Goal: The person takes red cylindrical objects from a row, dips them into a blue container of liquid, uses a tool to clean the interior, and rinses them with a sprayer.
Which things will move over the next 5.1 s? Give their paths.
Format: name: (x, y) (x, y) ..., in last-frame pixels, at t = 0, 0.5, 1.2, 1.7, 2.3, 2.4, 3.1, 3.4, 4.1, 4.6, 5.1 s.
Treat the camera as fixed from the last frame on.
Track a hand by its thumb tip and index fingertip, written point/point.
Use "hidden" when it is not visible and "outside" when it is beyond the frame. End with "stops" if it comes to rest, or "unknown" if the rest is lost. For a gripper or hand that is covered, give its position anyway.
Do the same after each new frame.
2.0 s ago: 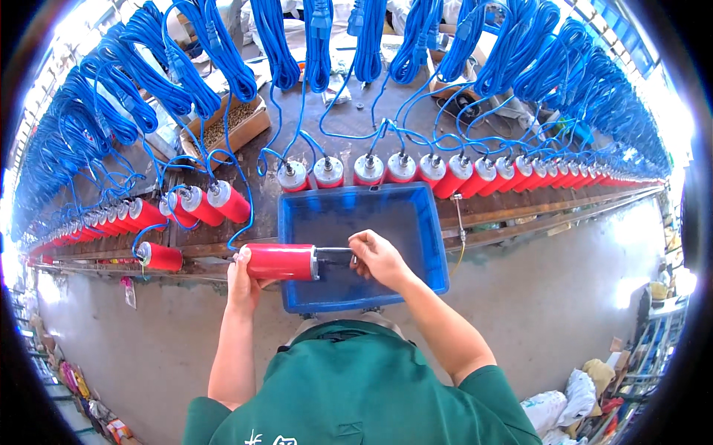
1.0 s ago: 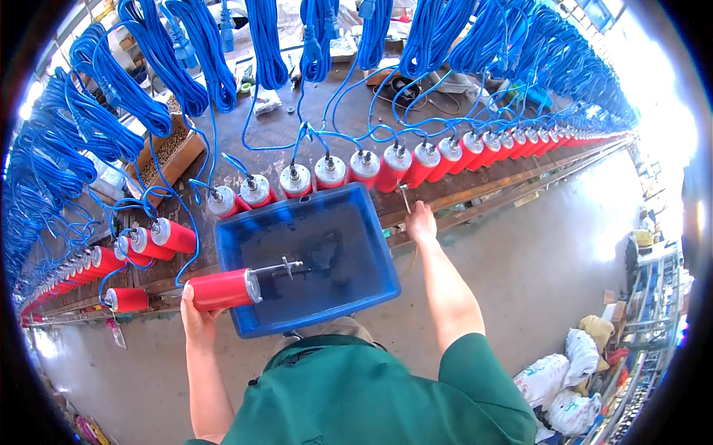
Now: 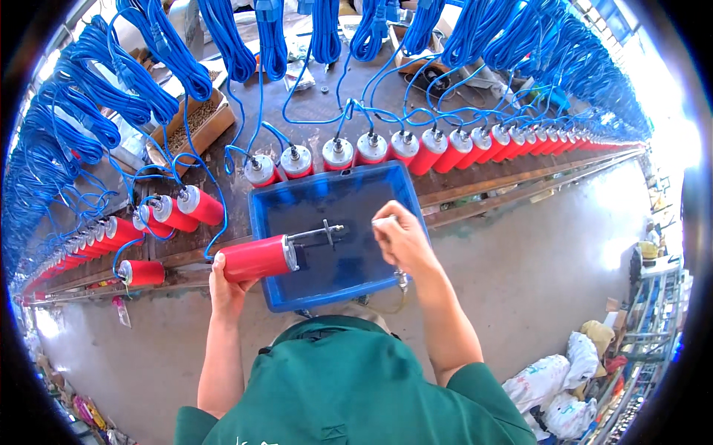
red cylinder with blue cable: (256, 259) (255, 259) (262, 259) (318, 234) stops
metal rod with cross handle: (315, 233) (315, 231) (321, 228) hidden hidden hidden (370, 221) stops
metal air nozzle with hose: (393, 250) (359, 255) (418, 209) (490, 205) (443, 197) (442, 195) stops
left hand: (218, 253)/(237, 248) (219, 253)/(238, 248) (229, 255)/(239, 248) (300, 223)/(279, 216) (294, 243)/(288, 239) (293, 250)/(279, 245) (312, 272)/(309, 263) (316, 275)/(313, 267) (320, 276)/(318, 272) stops
right hand: (377, 219)/(375, 221) (351, 218)/(342, 220) (415, 188)/(417, 170) (479, 203)/(482, 211) (446, 216)/(450, 215) (443, 212)/(449, 209) (445, 217)/(451, 203) (446, 221)/(449, 215) (428, 239)/(431, 226) (427, 240)/(431, 225) unknown

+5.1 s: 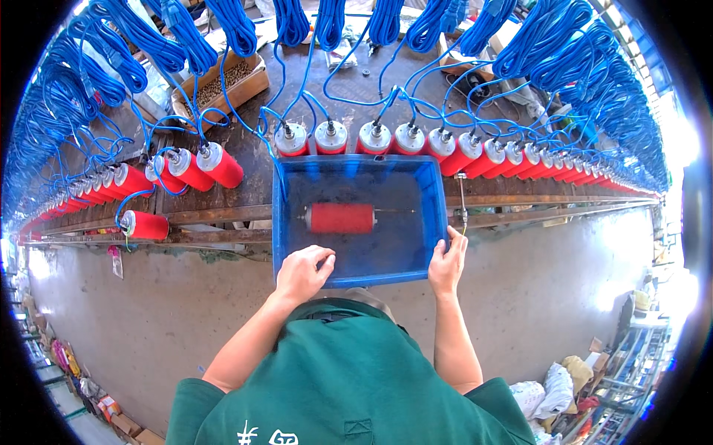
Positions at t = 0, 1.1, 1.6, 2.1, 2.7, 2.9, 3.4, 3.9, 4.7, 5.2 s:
red cylinder with blue cable: (341, 218) (341, 218) (341, 218) (341, 218) (342, 218) (341, 217) (340, 218) (322, 210) (272, 235) (274, 229)
metal rod with cross handle: (393, 211) (393, 211) (393, 211) (393, 211) (393, 212) (390, 211) (385, 213) (379, 215) (335, 224) (320, 221)
left hand: (334, 258)/(332, 255) (333, 258)/(331, 253) (333, 258)/(331, 252) (349, 235)/(351, 215) (344, 230)/(350, 206) (339, 226)/(344, 203) (332, 237)/(345, 203) (310, 231)/(341, 192) (275, 254)/(296, 209) (264, 251)/(285, 205)

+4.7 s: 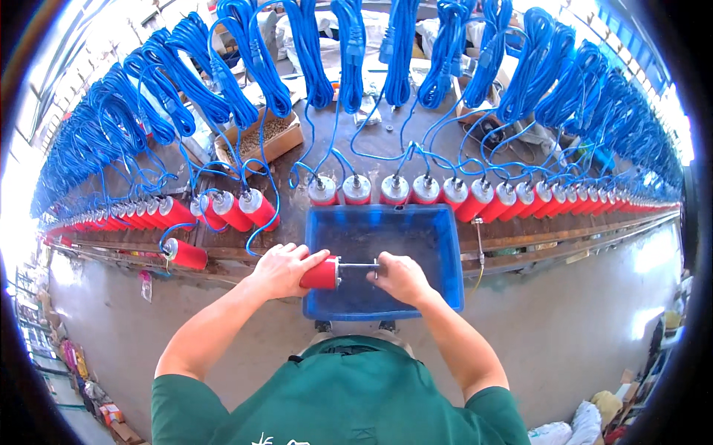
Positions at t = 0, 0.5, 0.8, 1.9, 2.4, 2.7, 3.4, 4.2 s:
red cylinder with blue cable: (305, 271) (306, 267) (311, 264) (308, 267) (311, 269) (317, 270) (319, 266) (310, 263)
left hand: (306, 289)/(327, 250) (297, 286)/(317, 247) (299, 284)/(321, 247) (306, 284)/(329, 247) (309, 285)/(335, 249) (311, 286)/(339, 251) (310, 284)/(339, 249) (295, 257)/(296, 251)
right hand: (374, 276)/(382, 269) (364, 266)/(352, 265) (369, 270)/(367, 249) (370, 273)/(375, 274) (379, 275)/(373, 262) (359, 272)/(369, 273) (371, 278)/(379, 266) (335, 278)/(344, 257)

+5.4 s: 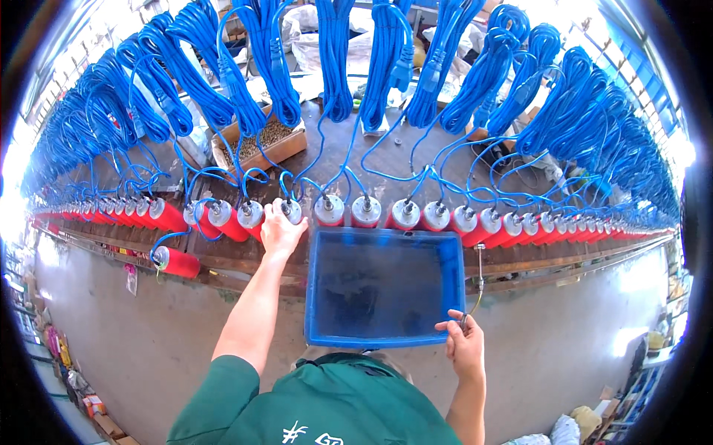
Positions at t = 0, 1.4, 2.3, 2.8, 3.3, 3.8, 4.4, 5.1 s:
metal rod with cross handle: (463, 323) hidden hidden hidden hidden hidden hidden (509, 372)
metal air nozzle with hose: (480, 266) (491, 283) (573, 269) (585, 261) (541, 256) stops
blue plastic tub: (385, 287) (397, 289) (463, 286) (479, 284) (474, 284) (488, 282) (492, 286) (497, 284)
left hand: (306, 219)/(279, 199) (318, 299)/(317, 262) (406, 297)/(401, 261) (435, 296)/(430, 261) (435, 297)/(427, 262) (452, 283)/(419, 263) (308, 247)/(287, 240) (338, 215)/(306, 195)
right hand: (451, 321)/(450, 312) (471, 305)/(478, 304) (559, 285)/(563, 284) (572, 273)/(578, 268) (530, 268)/(532, 264) (538, 286)/(545, 276) (527, 318)/(528, 319) (504, 374)/(504, 376)

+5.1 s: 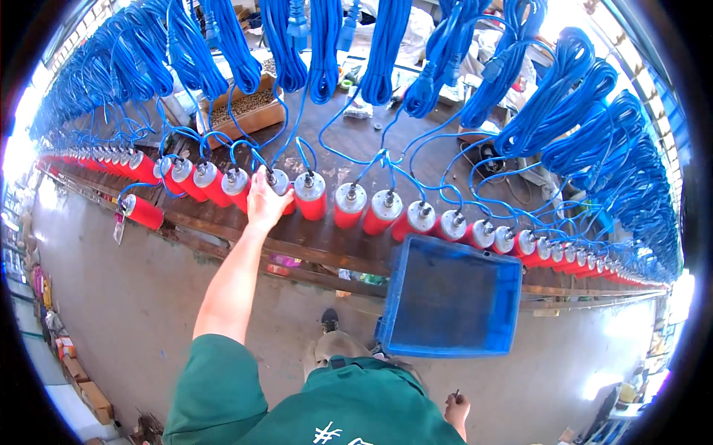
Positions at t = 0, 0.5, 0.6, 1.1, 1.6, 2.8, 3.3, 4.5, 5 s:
red cylinder with blue cable: (280, 192) (272, 243) (276, 263) (390, 299) (389, 293) (391, 293) (395, 295) (391, 293) (385, 288)
metal rod with cross handle: (458, 395) (465, 373) (470, 369) (491, 375) (469, 326) (441, 290) (442, 290) (441, 286) (435, 284)
left hand: (291, 190)/(262, 165) (274, 241)/(249, 229) (266, 260)/(245, 250) (347, 279)/(353, 274) (348, 268)/(355, 265) (354, 267)/(357, 262) (358, 269)/(363, 266) (353, 269)/(358, 267) (342, 266)/(348, 260)
right hand: (452, 396)/(451, 398) (461, 375)/(459, 379) (465, 374)/(463, 377) (493, 384)/(488, 382) (482, 335)/(478, 327) (462, 288)/(454, 292) (465, 285)/(455, 305) (450, 292)/(442, 284) (442, 302)/(445, 283)

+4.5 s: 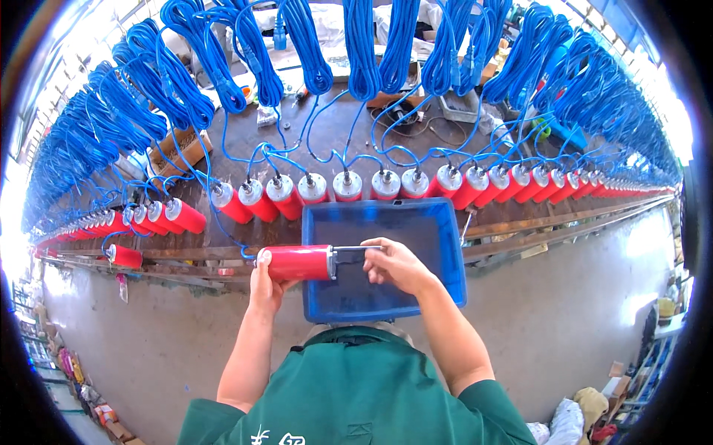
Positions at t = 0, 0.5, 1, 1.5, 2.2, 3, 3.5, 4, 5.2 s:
red cylinder with blue cable: (297, 263) (294, 259) (287, 256) (288, 253) (289, 258) (290, 261) (294, 260) (297, 262) (329, 256)
metal rod with cross handle: (359, 248) (350, 247) (344, 246) (345, 245) (348, 248) (344, 248) (352, 248) (356, 247) (374, 246)
metal air nozzle with hose: (467, 227) (467, 227) (467, 227) (467, 227) (467, 227) (478, 229) (506, 286) (398, 277) (535, 248)
left hand: (267, 250)/(280, 249) (260, 250)/(274, 246) (252, 247)/(269, 243) (260, 240)/(281, 245) (256, 247)/(267, 241) (255, 249)/(268, 246) (261, 248)/(274, 245) (263, 250)/(279, 248) (313, 249)/(301, 243)
right hand: (367, 251)/(363, 246) (364, 263)/(364, 244) (355, 231)/(360, 251) (363, 230)/(355, 237) (356, 238)/(359, 256) (467, 237)/(479, 236) (524, 263)/(521, 254) (393, 240)/(386, 243) (539, 230)/(522, 236)

